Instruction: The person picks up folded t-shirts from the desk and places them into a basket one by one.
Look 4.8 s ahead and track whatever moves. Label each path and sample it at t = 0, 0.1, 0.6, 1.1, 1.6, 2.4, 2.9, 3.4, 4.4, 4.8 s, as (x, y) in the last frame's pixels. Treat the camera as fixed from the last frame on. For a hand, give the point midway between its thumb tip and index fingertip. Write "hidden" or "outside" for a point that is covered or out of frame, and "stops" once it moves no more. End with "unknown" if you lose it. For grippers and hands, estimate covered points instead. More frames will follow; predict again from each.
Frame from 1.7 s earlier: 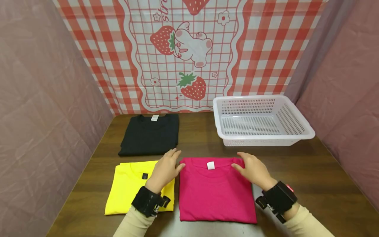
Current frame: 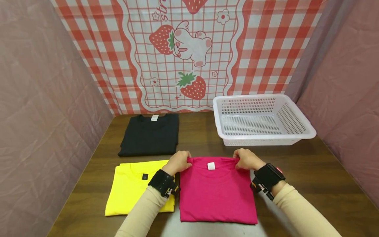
folded pink t-shirt: (217, 189) (217, 188) (217, 188) (217, 188) (217, 189) (217, 189) (218, 189) (221, 186) (232, 172) (239, 164)
left hand: (195, 162) (195, 161) (193, 160) (191, 164) (192, 171) (192, 181) (195, 178) (197, 176) (204, 161) (211, 152)
right hand: (239, 165) (239, 164) (240, 164) (239, 169) (242, 176) (245, 181) (243, 182) (246, 179) (260, 163) (266, 155)

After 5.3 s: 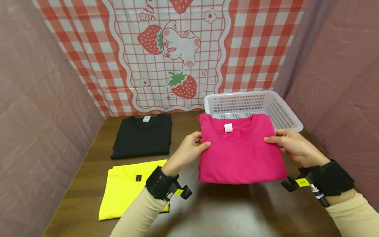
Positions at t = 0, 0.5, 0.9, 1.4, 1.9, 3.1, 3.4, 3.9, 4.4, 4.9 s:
folded pink t-shirt: (240, 149) (247, 141) (250, 134) (251, 124) (251, 117) (251, 107) (250, 109) (249, 114) (247, 116) (246, 118)
left hand: (213, 140) (220, 130) (225, 126) (228, 116) (230, 110) (233, 98) (233, 102) (233, 107) (232, 112) (231, 115)
right hand: (265, 139) (272, 129) (273, 124) (275, 113) (277, 102) (278, 96) (276, 97) (272, 104) (270, 106) (268, 110)

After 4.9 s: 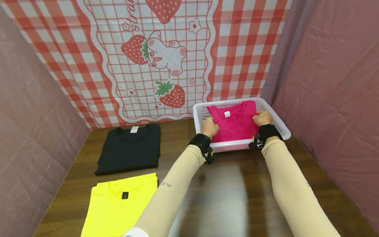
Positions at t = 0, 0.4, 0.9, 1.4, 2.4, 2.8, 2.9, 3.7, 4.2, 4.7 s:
left hand: (219, 123) (219, 124) (219, 128) (218, 127) (227, 136) (226, 136) (226, 135) (229, 128) (224, 129) (206, 133)

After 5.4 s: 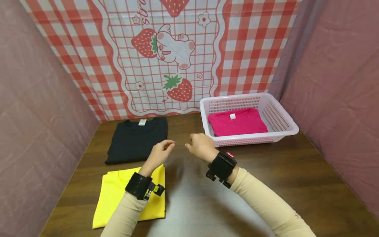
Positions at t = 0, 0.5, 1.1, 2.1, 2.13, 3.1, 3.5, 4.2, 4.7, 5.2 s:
folded yellow t-shirt: (124, 195) (124, 195) (132, 194) (132, 195) (132, 195) (131, 195) (131, 196) (132, 196) (142, 195) (159, 192)
left hand: (179, 143) (148, 154) (124, 165) (118, 170) (117, 170) (113, 175) (114, 182) (112, 185) (121, 180) (137, 181)
right hand: (192, 143) (172, 157) (163, 169) (159, 170) (159, 169) (163, 173) (159, 177) (161, 183) (171, 179) (185, 176)

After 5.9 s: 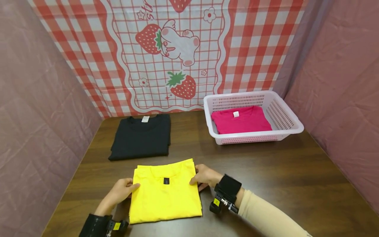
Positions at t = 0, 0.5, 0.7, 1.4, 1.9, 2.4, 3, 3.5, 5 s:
folded yellow t-shirt: (165, 191) (169, 190) (175, 188) (206, 186) (208, 188) (208, 187) (211, 180) (220, 166) (246, 122)
left hand: (143, 185) (147, 181) (153, 180) (181, 177) (182, 184) (182, 184) (185, 175) (192, 160) (221, 116)
right hand: (192, 179) (196, 180) (203, 179) (231, 176) (235, 181) (236, 182) (241, 175) (250, 160) (272, 113)

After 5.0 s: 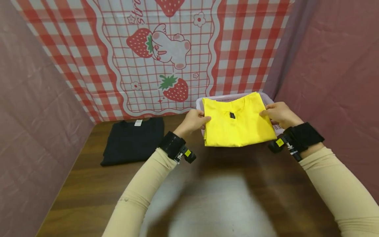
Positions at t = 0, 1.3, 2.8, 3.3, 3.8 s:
folded yellow t-shirt: (237, 123) (239, 112) (237, 125) stops
left hand: (213, 118) (218, 112) (222, 123) (227, 132) (227, 133)
right hand: (262, 113) (263, 103) unknown

